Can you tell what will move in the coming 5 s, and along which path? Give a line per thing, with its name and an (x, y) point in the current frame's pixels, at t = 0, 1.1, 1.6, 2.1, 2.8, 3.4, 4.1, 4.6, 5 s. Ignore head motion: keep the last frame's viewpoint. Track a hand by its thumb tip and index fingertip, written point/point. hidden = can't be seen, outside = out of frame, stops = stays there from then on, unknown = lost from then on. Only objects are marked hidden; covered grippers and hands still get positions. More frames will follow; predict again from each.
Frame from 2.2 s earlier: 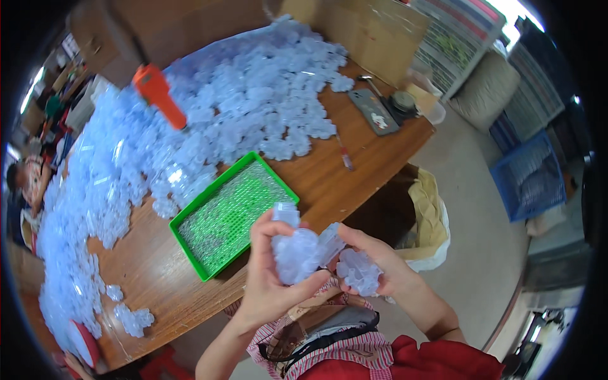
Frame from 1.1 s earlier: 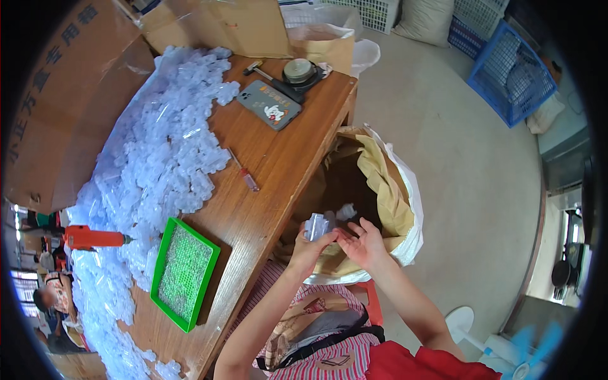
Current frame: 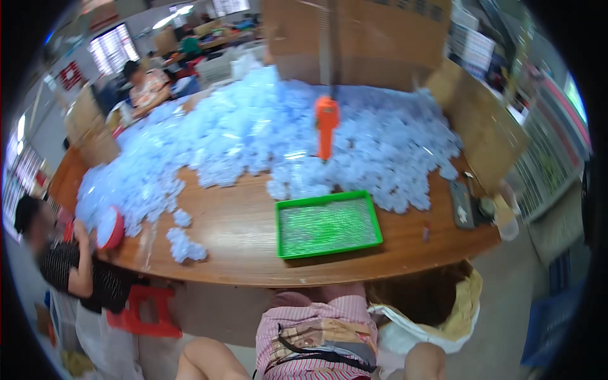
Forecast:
translucent plastic housing: (197, 252) (225, 240) (295, 274) (303, 267) stops
translucent plastic housing: (186, 248) (186, 248) (186, 248) (186, 248) (198, 243) (295, 248) (340, 264) (333, 263) (333, 263)
translucent plastic housing: (178, 253) (178, 253) (178, 253) (178, 253) (178, 253) (178, 253) (235, 247) (306, 269) (339, 263)

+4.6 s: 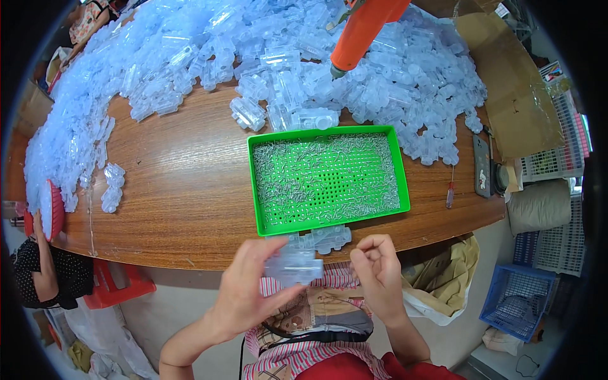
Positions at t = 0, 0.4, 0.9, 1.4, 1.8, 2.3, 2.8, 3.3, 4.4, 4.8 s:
translucent plastic housing: (291, 242) (291, 242) (282, 245) (298, 239) (298, 239) (290, 240) (280, 242) (277, 246) stops
translucent plastic housing: (293, 267) (344, 254) (369, 231) stops
translucent plastic housing: (111, 199) (111, 199) (111, 199) (111, 199) (125, 204) (295, 244) (402, 226) stops
left hand: (298, 286)/(285, 240) (341, 284)/(320, 215) (288, 262)/(260, 221) (143, 198)/(107, 191) (137, 204)/(110, 191) (301, 266)/(270, 221) (293, 257)/(301, 231) (302, 270)/(284, 218) (237, 215)/(230, 190) (240, 215)/(235, 192)
right hand: (349, 258)/(357, 243) (356, 264)/(355, 242) (379, 238)/(388, 223) (414, 222)/(418, 214) (397, 231)/(403, 218) (308, 260)/(318, 223) (414, 227)/(416, 217) (403, 211)/(411, 194) (305, 196)/(296, 186) (305, 197)/(302, 191)

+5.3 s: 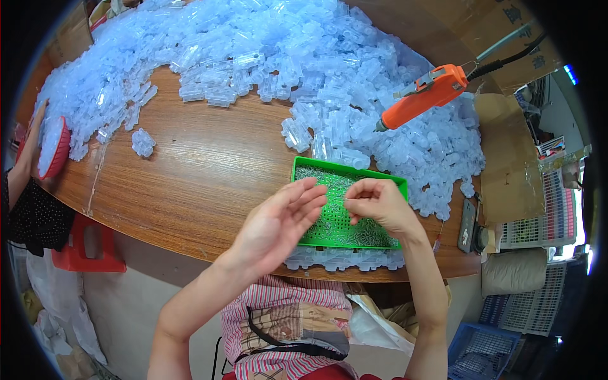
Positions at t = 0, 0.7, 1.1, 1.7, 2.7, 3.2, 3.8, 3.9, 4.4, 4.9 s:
handful of small silver screws: (350, 199) (340, 228) (344, 241) (345, 250) (354, 299) (352, 299) (363, 299) (362, 301) (356, 303) (356, 301)
left hand: (297, 185)/(315, 181) (339, 173)/(378, 165) (342, 187)/(377, 177) (348, 197)/(380, 189) (366, 266)/(388, 266) (363, 265)/(386, 264) (376, 255)/(402, 265) (374, 255)/(404, 269) (370, 260)/(398, 272) unknown
right hand: (345, 205)/(345, 202) (365, 227)/(362, 213) (363, 245)/(362, 232) (408, 242)/(409, 241) (409, 261)/(411, 256) (402, 265)/(408, 254) (374, 306)/(377, 293) (371, 307)/(372, 294) (379, 300)/(386, 293) (395, 269)/(399, 266)

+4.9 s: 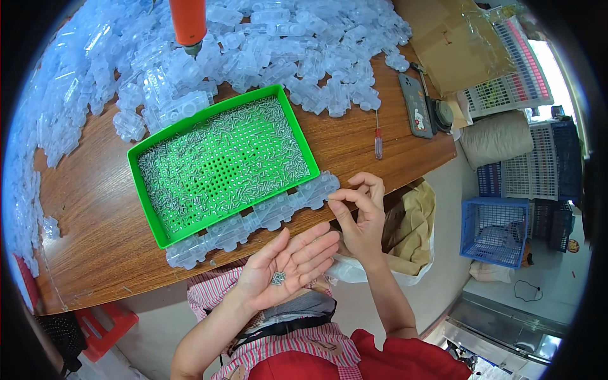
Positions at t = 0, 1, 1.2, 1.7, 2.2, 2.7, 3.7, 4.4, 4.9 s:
handful of small silver screws: (285, 273) (284, 270) (283, 272) (287, 269) (282, 278) (280, 276) (274, 273) (275, 284) (262, 286)
right hand: (330, 203)/(334, 197) (308, 271)/(299, 263) (303, 272)/(293, 266) (300, 272)/(298, 270) (331, 229)/(329, 225) (317, 202)/(322, 186) (295, 276)/(285, 265) (302, 256)/(303, 249) (303, 204)/(307, 200)

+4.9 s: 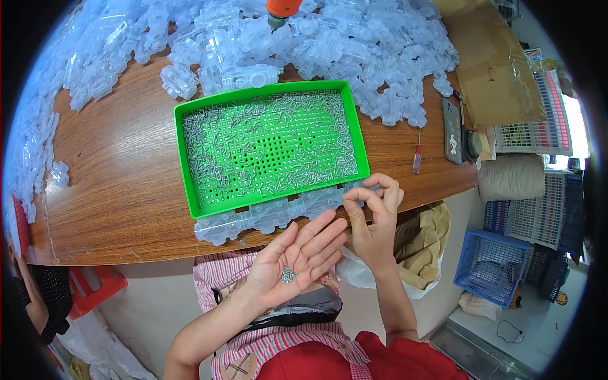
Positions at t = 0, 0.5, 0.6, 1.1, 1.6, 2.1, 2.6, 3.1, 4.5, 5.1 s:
handful of small silver screws: (288, 275) (288, 275) (290, 277) (307, 273) (301, 276) (269, 284) (269, 282) (288, 274) (257, 290) (277, 274)
left hand: (293, 222)/(331, 214) (292, 222)/(332, 215) (293, 221)/(336, 214) (300, 200)/(363, 207) (301, 213)/(353, 219) (274, 232)/(319, 234) (273, 229)/(319, 228) (277, 207)/(337, 206) (251, 231)/(306, 230) (259, 201)/(329, 200)
right hand: (345, 202)/(348, 198) (354, 207)/(353, 199) (361, 212)/(358, 203) (320, 272)/(315, 257) (338, 256)/(340, 249) (333, 219)/(333, 210) (332, 217)/(336, 211) (311, 277)/(305, 269) (323, 220)/(320, 207) (304, 281)/(287, 266)

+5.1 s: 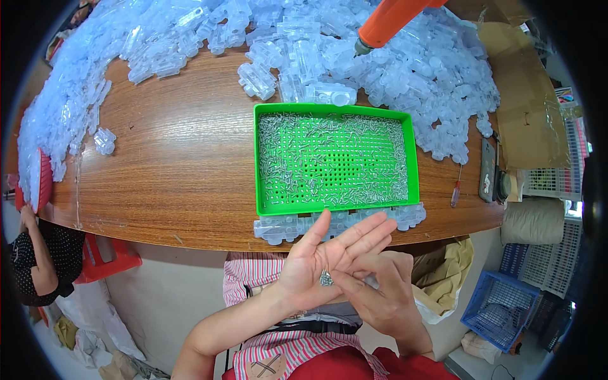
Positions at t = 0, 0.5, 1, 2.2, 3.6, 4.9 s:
handful of small silver screws: (326, 278) (331, 284) (329, 297) (275, 289) (296, 296) (289, 296)
left hand: (323, 208)/(382, 218) (336, 216)/(388, 225) (336, 243)/(380, 262) (285, 241)/(335, 257) (316, 248)/(357, 261) (300, 245)/(345, 251)
right hand: (349, 288)/(339, 272) (357, 274)/(355, 266) (356, 278)/(355, 269) (359, 234)/(357, 228) (362, 242)/(363, 236) (351, 244)/(357, 240)

